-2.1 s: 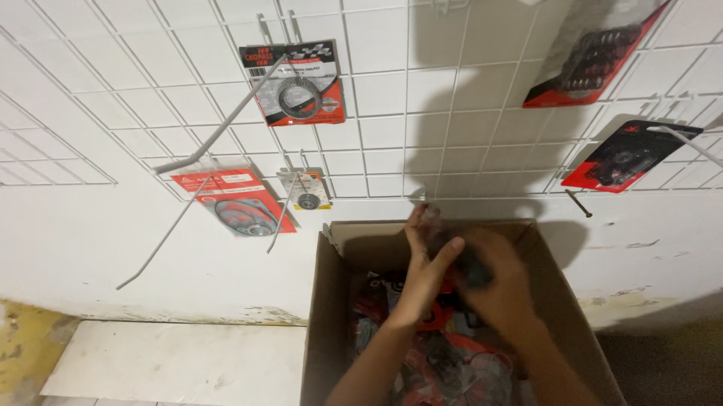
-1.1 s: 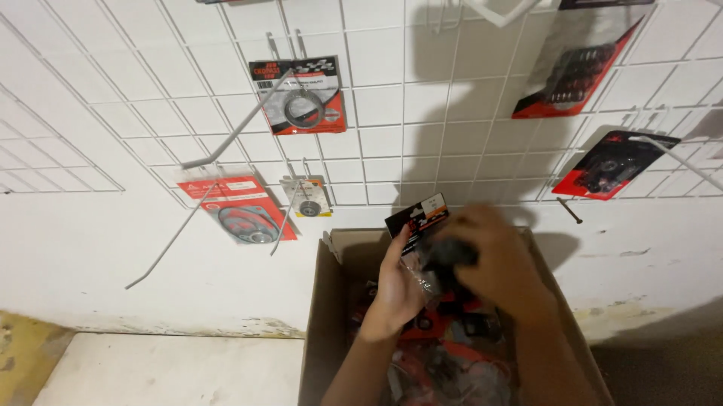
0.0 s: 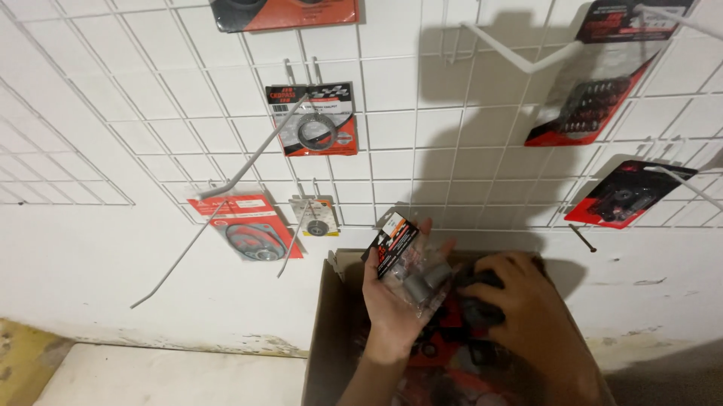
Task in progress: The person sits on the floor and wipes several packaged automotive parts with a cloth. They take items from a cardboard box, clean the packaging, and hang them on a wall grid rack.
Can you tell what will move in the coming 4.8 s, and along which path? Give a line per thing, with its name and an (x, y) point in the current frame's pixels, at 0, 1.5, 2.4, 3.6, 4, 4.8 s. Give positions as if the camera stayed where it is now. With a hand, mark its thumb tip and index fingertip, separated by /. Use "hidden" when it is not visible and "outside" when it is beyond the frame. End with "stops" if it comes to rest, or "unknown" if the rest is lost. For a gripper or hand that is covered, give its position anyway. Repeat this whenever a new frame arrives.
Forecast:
clear parts packet with black header card: (410, 268) (454, 285) (450, 288) (432, 279) (430, 277) (454, 292)
dark grey cloth: (479, 298) (464, 331) (460, 326) (490, 337) (493, 312) (489, 329)
left hand: (377, 248)/(416, 221) (418, 259)/(472, 248) (406, 254)/(478, 252) (386, 260)/(439, 235) (384, 260)/(437, 234) (411, 267)/(465, 258)
right hand: (482, 331)/(459, 303) (486, 363)/(446, 326) (475, 350)/(446, 307) (512, 363)/(470, 340) (517, 356)/(472, 322) (503, 356)/(465, 299)

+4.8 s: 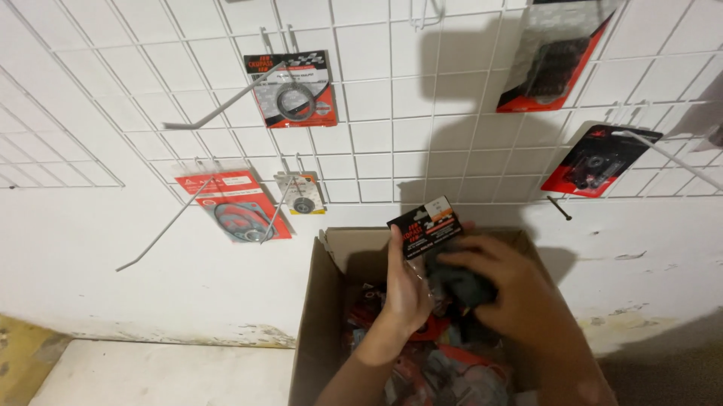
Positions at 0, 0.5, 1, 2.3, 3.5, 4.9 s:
clear parts packet with black header card: (433, 253) (440, 248) (444, 252) (446, 260) (444, 238) (419, 234)
dark grey cloth: (465, 284) (453, 266) (473, 247) (461, 250) (452, 266) (448, 285)
left hand: (391, 229)/(443, 220) (400, 235)/(432, 244) (443, 272)/(444, 210) (428, 242)/(446, 252) (419, 234)/(440, 238) (374, 221)/(426, 201)
right hand: (480, 310)/(442, 257) (473, 294)/(441, 246) (458, 266)/(466, 224) (468, 268)/(456, 228) (463, 285)/(444, 246) (464, 321)/(431, 293)

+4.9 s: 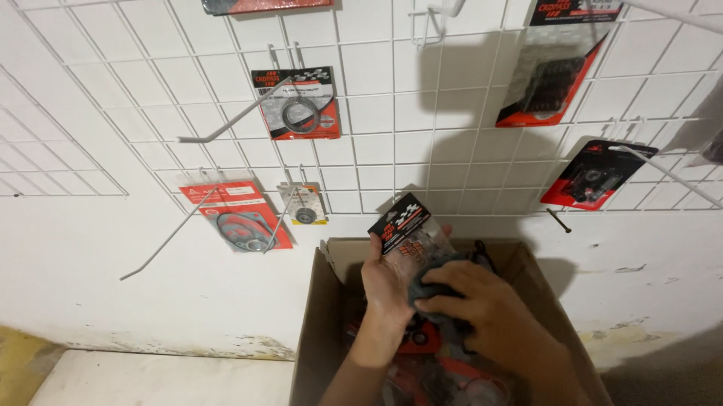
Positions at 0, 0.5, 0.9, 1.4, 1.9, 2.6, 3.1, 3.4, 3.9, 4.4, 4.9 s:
clear parts packet with black header card: (416, 244) (410, 243) (422, 242) (424, 246) (434, 264) (420, 247) (428, 252) (424, 244) (415, 244) (415, 246) (428, 255)
dark grey cloth: (443, 293) (462, 278) (459, 288) (459, 279) (481, 271) (442, 275) (445, 291) (438, 303) (469, 272) (446, 299) (461, 283)
left hand: (372, 230)/(422, 211) (369, 233)/(422, 215) (383, 232)/(433, 221) (385, 236)/(432, 223) (398, 225)/(385, 212) (394, 233)/(437, 223) (392, 229)/(445, 221) (383, 227)/(435, 219) (370, 223)/(432, 206) (373, 222)/(442, 210) (390, 236)/(440, 225)
right hand: (459, 328)/(427, 301) (470, 309)/(447, 283) (470, 316)/(444, 277) (475, 302)/(441, 256) (449, 280)/(451, 252) (461, 299)/(431, 243) (459, 302)/(424, 268) (465, 332)/(417, 305) (480, 315)/(450, 283) (464, 329)/(435, 318) (485, 308)/(442, 277)

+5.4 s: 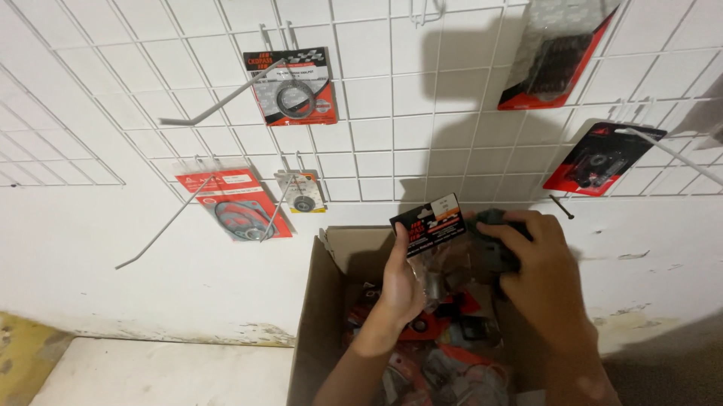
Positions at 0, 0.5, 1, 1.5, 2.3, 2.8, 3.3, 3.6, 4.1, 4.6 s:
clear parts packet with black header card: (436, 248) (443, 254) (443, 262) (453, 266) (451, 271) (448, 260) (436, 253) (434, 250) (430, 243) (410, 240)
dark grey cloth: (493, 250) (442, 274) (467, 264) (458, 285) (480, 251) (454, 279) (473, 264) (462, 278) (446, 297) (448, 296)
left hand: (398, 226)/(450, 218) (402, 230)/(435, 224) (408, 229)/(453, 226) (422, 231)/(468, 236) (426, 238)/(444, 235) (413, 228)/(462, 242) (389, 223)/(440, 216) (389, 224)/(439, 215) (376, 218)/(439, 206) (361, 224)/(414, 197)
right hand: (508, 279)/(478, 230) (465, 296)/(433, 251) (481, 289)/(451, 241) (478, 308)/(441, 265) (483, 290)/(458, 243) (470, 305)/(440, 262) (485, 297)/(455, 258) (473, 306)/(445, 272) (471, 327)/(438, 295) (467, 322)/(441, 293)

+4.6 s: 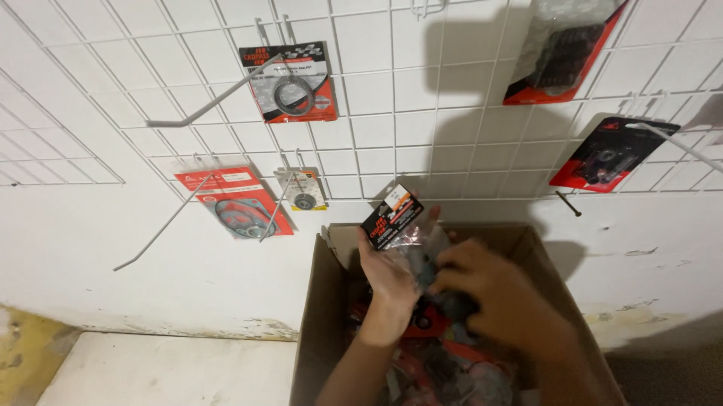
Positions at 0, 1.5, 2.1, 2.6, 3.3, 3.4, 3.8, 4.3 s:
clear parts packet with black header card: (409, 237) (440, 233) (434, 252) (433, 252) (432, 251) (438, 255) (427, 246) (444, 247)
dark grey cloth: (447, 293) (417, 260) (456, 225) (442, 240) (456, 227) (466, 228) (441, 243) (425, 265)
left hand: (360, 221)/(414, 194) (410, 273)/(417, 217) (403, 223)/(413, 217) (407, 231)/(417, 226) (397, 225)/(442, 212) (417, 248)/(438, 218) (403, 238)/(419, 206) (399, 223)/(418, 218)
right hand: (466, 319)/(440, 290) (406, 279)/(408, 222) (431, 252)/(442, 201) (429, 260)/(430, 212) (443, 248)/(448, 199) (447, 250)/(457, 201) (425, 263)/(429, 215) (411, 284)/(404, 235)

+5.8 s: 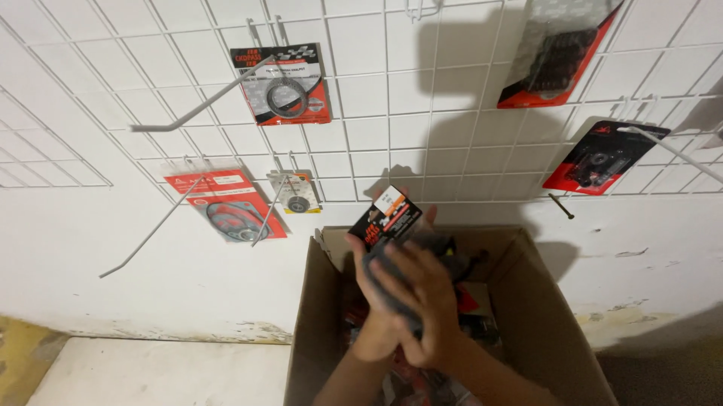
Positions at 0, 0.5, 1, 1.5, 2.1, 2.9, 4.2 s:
clear parts packet with black header card: (401, 235) (399, 231) (431, 253) (435, 255) (430, 229) (407, 226) (407, 227)
dark grey cloth: (404, 277) (405, 268) (452, 234) (471, 217) (468, 235) (413, 268) (432, 244)
left hand: (346, 235)/(401, 199) (355, 233)/(397, 207) (416, 250)/(437, 224) (408, 237)/(430, 225) (421, 223)/(377, 195) (375, 226)/(413, 212) (368, 225)/(421, 204)
right hand: (398, 308)/(382, 260) (400, 296)/(387, 251) (441, 262)/(441, 210) (461, 231)/(464, 199) (438, 244)/(448, 227) (403, 283)/(392, 245) (430, 271)/(413, 230)

